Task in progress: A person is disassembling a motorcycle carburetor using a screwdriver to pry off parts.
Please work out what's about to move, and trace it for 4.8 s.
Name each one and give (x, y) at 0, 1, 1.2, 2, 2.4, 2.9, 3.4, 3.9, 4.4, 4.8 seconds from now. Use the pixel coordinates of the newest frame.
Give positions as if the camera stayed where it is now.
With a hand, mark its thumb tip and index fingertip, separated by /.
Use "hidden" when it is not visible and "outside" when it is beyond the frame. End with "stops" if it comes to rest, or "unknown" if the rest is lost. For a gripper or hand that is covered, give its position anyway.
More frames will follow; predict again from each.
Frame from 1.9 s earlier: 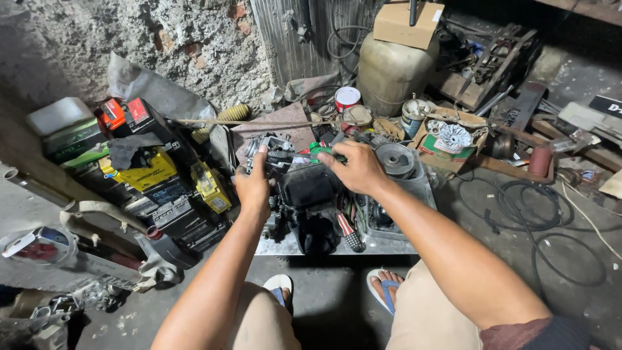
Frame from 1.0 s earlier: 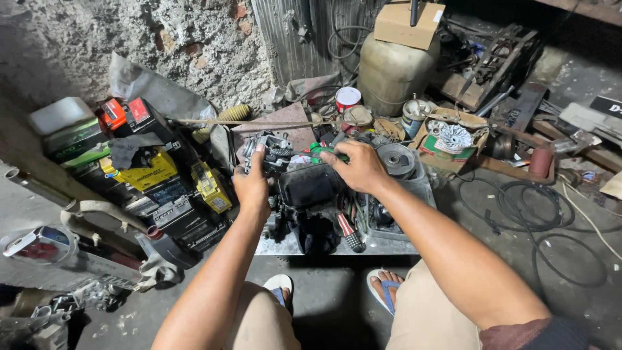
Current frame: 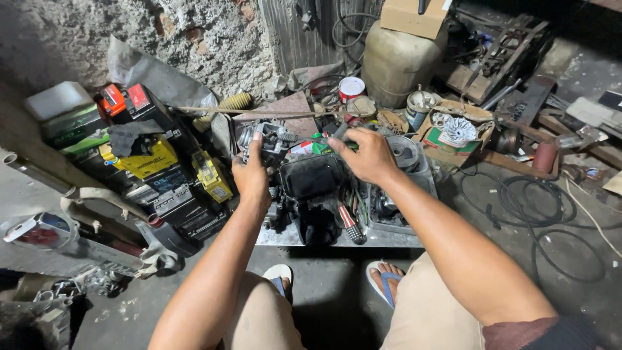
silver metal carburetor: (266, 142) (269, 142) (274, 140) (271, 142) (274, 142) (280, 141) (279, 141) (273, 142) stops
left hand: (259, 132)/(251, 149) (264, 132)/(254, 145) (270, 134)/(258, 146) (264, 132)/(255, 144) (267, 135)/(254, 146) (272, 136)/(260, 147) (272, 135)/(261, 147) (268, 134)/(258, 147) (272, 137)/(256, 147) (271, 141)/(250, 147)

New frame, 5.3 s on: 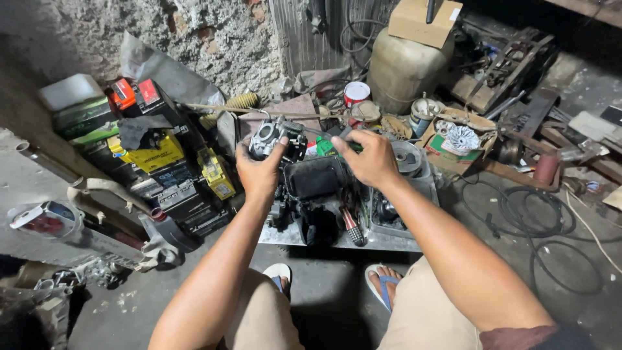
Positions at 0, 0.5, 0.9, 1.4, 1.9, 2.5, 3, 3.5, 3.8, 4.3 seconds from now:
silver metal carburetor: (278, 141) (279, 138) (287, 140) (294, 143) (294, 145) (295, 143) (293, 142) (293, 146) stops
dark toothbrush with green accents: (324, 134) (326, 130) (331, 123) (337, 127) (326, 134) (336, 128) (331, 129) (325, 137) (327, 139) (328, 142)
left hand: (288, 136)/(259, 137) (294, 141)/(257, 133) (307, 153)/(268, 135) (314, 163)/(274, 138) (310, 164)/(272, 137) (311, 168)/(269, 136) (308, 167)/(263, 131) (307, 169)/(272, 136) (303, 171)/(273, 138) (304, 171)/(275, 141)
right hand: (333, 141)/(345, 148) (338, 137)/(350, 141) (339, 132)/(350, 137) (343, 132)/(351, 134) (335, 139)/(348, 142) (343, 133)/(357, 135) (342, 135)/(357, 132) (338, 140)/(353, 130) (334, 138)/(354, 129) (334, 140)/(358, 134)

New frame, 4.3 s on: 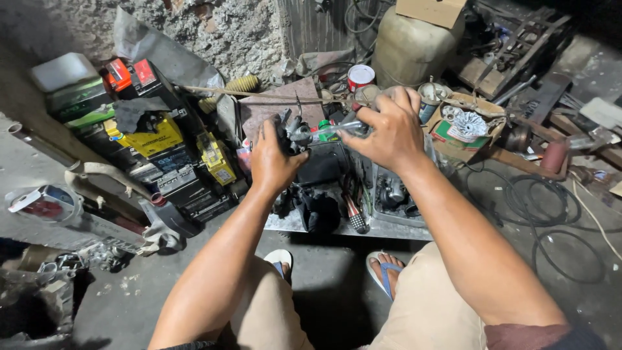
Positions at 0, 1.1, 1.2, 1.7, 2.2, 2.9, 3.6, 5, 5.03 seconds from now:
dark toothbrush with green accents: (331, 129) (339, 119) (337, 120) (342, 102) (331, 115) (317, 124) (327, 124) (334, 136) (334, 137)
left hand: (307, 159)/(277, 128) (307, 152)/(264, 116) (307, 150)/(266, 115) (290, 134)/(264, 127) (283, 128)/(264, 128) (277, 118)/(266, 132) (277, 117)/(271, 137) (292, 140)/(271, 143) (291, 139)/(270, 143)
right hand: (338, 127)/(364, 121) (350, 125)/(371, 121) (348, 128)/(368, 126) (357, 111)/(373, 116) (346, 121)/(356, 117) (338, 134)/(331, 125) (338, 134)/(347, 142) (352, 149)/(359, 147) (352, 149)/(359, 147)

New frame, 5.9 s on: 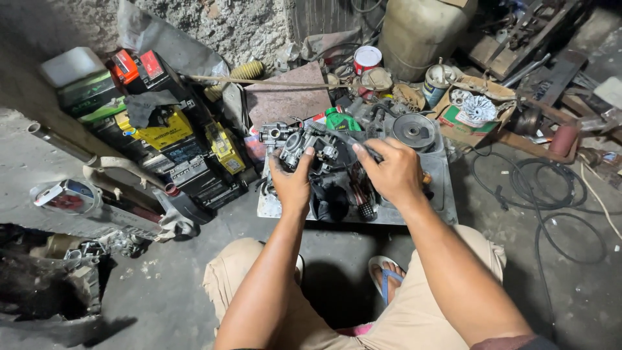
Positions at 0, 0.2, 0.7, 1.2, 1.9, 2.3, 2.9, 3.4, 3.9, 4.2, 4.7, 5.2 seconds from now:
silver metal carburetor: (309, 149) (308, 147) (292, 151) (291, 150) (290, 148) (301, 150) (304, 151) (313, 153) (303, 153) stops
dark toothbrush with green accents: (346, 139) (350, 133) (340, 147) (345, 149) (340, 155) (331, 163) (331, 161) (327, 163) (335, 158) (337, 156) (340, 153) (340, 152)
left hand: (312, 150)/(286, 148) (309, 146)/(283, 148) (280, 138)/(282, 152) (278, 139)/(284, 153) (278, 138)/(285, 154) (289, 141)/(287, 155) (276, 134)/(290, 142) (280, 145)/(297, 147) (273, 140)/(291, 141) stops
right hand: (358, 149)/(364, 148) (363, 145)/(368, 144) (359, 160)/(366, 158) (361, 162)/(364, 156) (357, 167)/(360, 161) (346, 173)/(349, 167) (347, 172)/(349, 166) (343, 171)/(344, 166) (351, 168)/(355, 161) (351, 166)/(356, 160) (355, 163)/(360, 158) (354, 163)/(361, 159)

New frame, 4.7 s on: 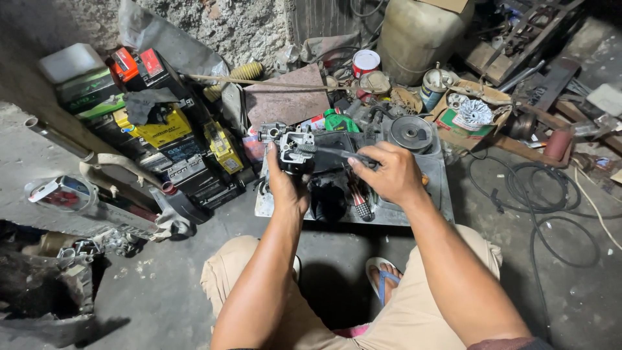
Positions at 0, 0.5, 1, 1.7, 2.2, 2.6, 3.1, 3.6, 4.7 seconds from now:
left hand: (267, 134)/(287, 144) (269, 136)/(288, 144) (269, 136)/(289, 144) (272, 133)/(289, 143) (277, 135)/(293, 146) (279, 135)/(294, 146) (281, 137)/(294, 148) stops

